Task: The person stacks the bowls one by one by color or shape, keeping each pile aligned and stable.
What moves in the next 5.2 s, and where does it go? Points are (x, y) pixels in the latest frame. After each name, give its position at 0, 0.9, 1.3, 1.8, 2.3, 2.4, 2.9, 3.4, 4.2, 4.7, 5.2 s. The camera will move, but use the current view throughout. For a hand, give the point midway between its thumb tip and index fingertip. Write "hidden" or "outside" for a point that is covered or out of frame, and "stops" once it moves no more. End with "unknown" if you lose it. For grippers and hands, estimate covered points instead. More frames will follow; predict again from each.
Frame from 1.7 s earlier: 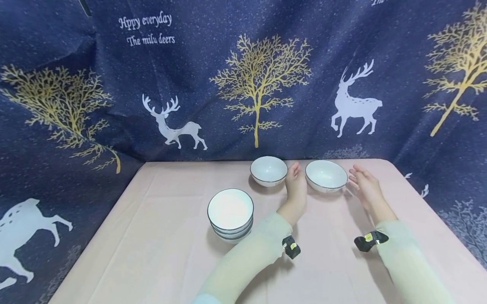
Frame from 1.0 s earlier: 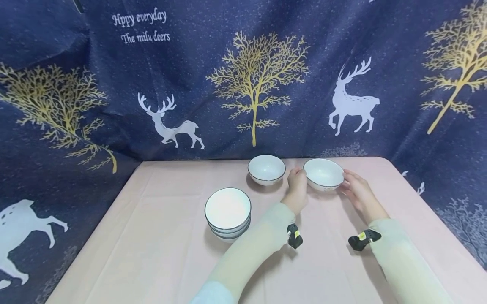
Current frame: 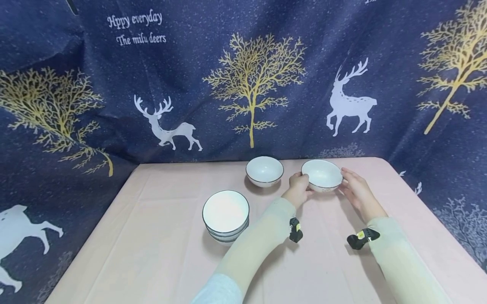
white bowl with worn dark rim: (322, 176) (319, 180) (317, 183) (319, 186) (318, 188) (317, 189) (311, 195) (304, 202) (293, 213) (289, 219) (288, 221)
left hand: (305, 175) (301, 180) (300, 182) (301, 185) (298, 188) (297, 189) (290, 195) (283, 203) (271, 215) (267, 220) (266, 223)
right hand: (343, 170) (343, 171) (341, 171) (341, 170) (340, 171) (340, 172) (339, 174) (334, 177) (322, 182) stops

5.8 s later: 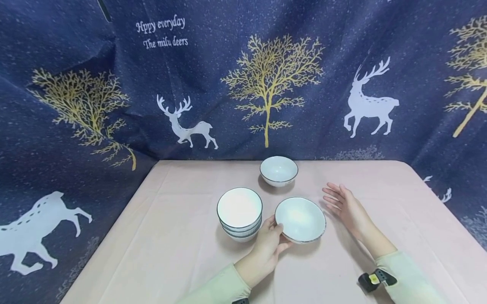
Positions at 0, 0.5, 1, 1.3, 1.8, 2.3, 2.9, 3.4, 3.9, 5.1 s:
right hand: (335, 184) (329, 184) (327, 176) (328, 169) (324, 162) (315, 158) (310, 160) (298, 163) (293, 169) (298, 170)

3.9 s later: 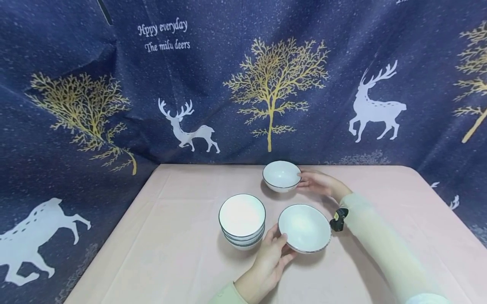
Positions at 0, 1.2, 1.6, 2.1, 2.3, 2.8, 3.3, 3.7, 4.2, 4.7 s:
white bowl with black rim: (282, 177) (284, 178) (289, 178) (296, 174) (300, 174) (304, 175) (308, 180) (309, 187) (311, 198) (311, 207)
right hand: (297, 174) (301, 175) (306, 176) (315, 172) (319, 172) (325, 171) (329, 174) (331, 183) (334, 192) (333, 200)

